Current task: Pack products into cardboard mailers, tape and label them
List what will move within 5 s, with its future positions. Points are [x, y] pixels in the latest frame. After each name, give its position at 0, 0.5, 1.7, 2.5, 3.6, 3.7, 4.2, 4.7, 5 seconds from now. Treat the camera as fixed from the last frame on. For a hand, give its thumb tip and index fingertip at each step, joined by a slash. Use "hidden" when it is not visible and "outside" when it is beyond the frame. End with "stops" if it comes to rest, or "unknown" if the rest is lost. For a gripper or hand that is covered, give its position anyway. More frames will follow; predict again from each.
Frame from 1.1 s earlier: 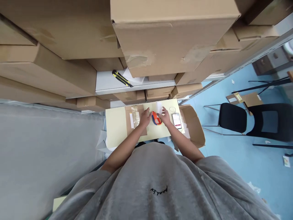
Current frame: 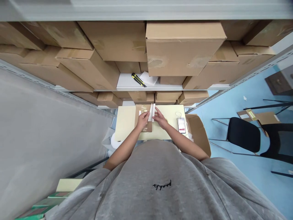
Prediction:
white label strip: [152, 112] [151, 112] [152, 108] [155, 106] [150, 106] [149, 106] [150, 107] [148, 110] [151, 112]
left hand: [150, 113]/[151, 114] [149, 114]/[148, 115] [148, 113]/[145, 110] [144, 114]/[138, 105] [147, 112]/[145, 114] stops
right hand: [153, 118]/[154, 107] [149, 113]/[150, 106] [149, 111]/[151, 106] [155, 109]/[156, 106] [148, 110]/[153, 102] [147, 109]/[152, 102] [149, 110]/[150, 103] [148, 112]/[148, 113] [151, 110]/[151, 112]

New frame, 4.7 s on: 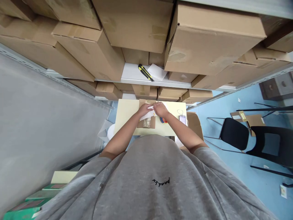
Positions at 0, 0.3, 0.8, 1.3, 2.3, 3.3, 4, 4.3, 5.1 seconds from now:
white label strip: [154, 107] [156, 109] [170, 109] [167, 110] [169, 113] stops
single white adhesive label: hidden hidden [148, 113] [150, 111] [146, 111] [144, 108] stops
left hand: [153, 110]/[152, 109] [152, 108]/[151, 109] [146, 106]/[146, 106] [146, 106]/[145, 105] [141, 105]/[140, 106] [143, 107]/[143, 108] [144, 107]/[143, 107] [145, 106]/[145, 107] [145, 105]/[145, 106]
right hand: [153, 108]/[153, 109] [157, 107]/[156, 108] [171, 106]/[170, 106] [170, 108]/[169, 107] [147, 105]/[149, 105] [143, 106]/[144, 106] stops

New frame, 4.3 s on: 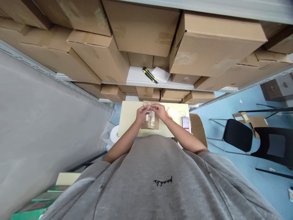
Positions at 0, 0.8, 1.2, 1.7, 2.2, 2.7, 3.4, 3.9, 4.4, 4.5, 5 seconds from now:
single white adhesive label: [150, 109] [150, 107] [150, 107] [151, 108] [151, 105] [150, 106] [153, 102] [154, 100] [152, 102] [152, 103] [151, 107]
translucent label backing paper: hidden hidden hidden hidden hidden hidden [143, 107] [129, 112] hidden hidden hidden
left hand: [150, 107]/[149, 108] [150, 106]/[149, 108] [150, 106]/[149, 107] [152, 106]/[151, 107] [152, 106]/[150, 108] [151, 106]/[150, 107] [140, 110]/[138, 111] [129, 115]/[128, 117] [136, 113]/[134, 114] [137, 110]/[136, 111] [148, 108]/[146, 107]
right hand: [149, 108]/[149, 108] [150, 106]/[149, 107] [150, 106]/[149, 107] [151, 106]/[151, 107] [153, 105]/[153, 106] [153, 105]/[152, 106] [159, 102]/[158, 103] [160, 100]/[159, 102] [157, 104]/[156, 104] [157, 104]/[155, 105] [156, 112]/[153, 112]

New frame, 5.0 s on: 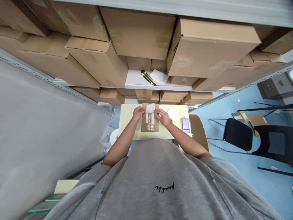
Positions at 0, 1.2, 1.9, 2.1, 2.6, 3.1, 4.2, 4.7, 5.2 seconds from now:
single white adhesive label: [151, 109] [150, 116] stops
left hand: [148, 110]/[145, 109] [145, 119]/[145, 118] [145, 121]/[148, 116] [146, 121]/[149, 116] [147, 121]/[149, 115] [152, 119]/[152, 112] [150, 121]/[150, 113] stops
right hand: [155, 114]/[153, 114] [155, 122]/[152, 122] [155, 123]/[152, 123] [154, 123]/[152, 123] [154, 122]/[152, 119] [152, 120]/[151, 112] stops

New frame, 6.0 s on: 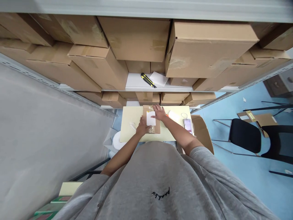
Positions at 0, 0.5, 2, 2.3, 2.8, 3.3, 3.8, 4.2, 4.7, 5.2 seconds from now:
small taped cardboard mailer box: [152, 119] [154, 119] [150, 115] [155, 115] [157, 115] [165, 117] [176, 122] [186, 120] [202, 126] [230, 141]
single white adhesive label: [151, 119] [154, 118] [152, 114] [156, 114] [158, 115] [167, 117] [179, 122] [189, 121] [204, 126] [234, 143]
left hand: [151, 126]/[143, 116] [150, 120]/[146, 113] [146, 114]/[137, 112] [149, 112]/[141, 109] [153, 113]/[144, 109] [161, 116]/[149, 111] [170, 121]/[158, 116] [179, 119]/[168, 113] [194, 124]/[186, 114] [221, 138]/[213, 124]
right hand: [151, 116]/[153, 105] [156, 115]/[162, 108] [158, 113]/[164, 111] [163, 115]/[170, 113] [166, 115]/[173, 114] [173, 117]/[180, 115] [184, 121]/[190, 116] [195, 121]/[202, 118] [211, 131]/[219, 131] [238, 148]/[245, 149]

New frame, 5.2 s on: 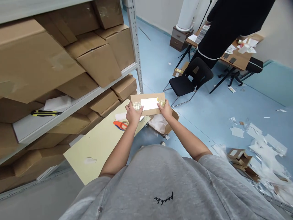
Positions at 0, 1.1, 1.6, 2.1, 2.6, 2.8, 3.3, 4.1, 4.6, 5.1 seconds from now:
small taped cardboard mailer box: [148, 104] [168, 115] [162, 124] [161, 127] [163, 124] [163, 124] hidden hidden hidden hidden
single white adhesive label: [149, 103] [169, 113] [162, 123] [162, 126] [162, 123] [163, 122] hidden hidden hidden hidden
left hand: [142, 107]/[131, 102] [168, 113]/[162, 107] [161, 124]/[157, 118] [159, 128]/[158, 124] [159, 126]/[159, 122] [150, 126]/[148, 121] [108, 140]/[102, 139] [98, 167]/[91, 171] [98, 219]/outside outside
right hand: [158, 103]/[164, 100] [171, 117]/[177, 116] [164, 126]/[169, 125] [162, 130]/[165, 128] [161, 122]/[159, 119] [154, 121]/[151, 118] [120, 132]/[117, 126] [103, 149]/[96, 148] [92, 194]/[83, 198] outside

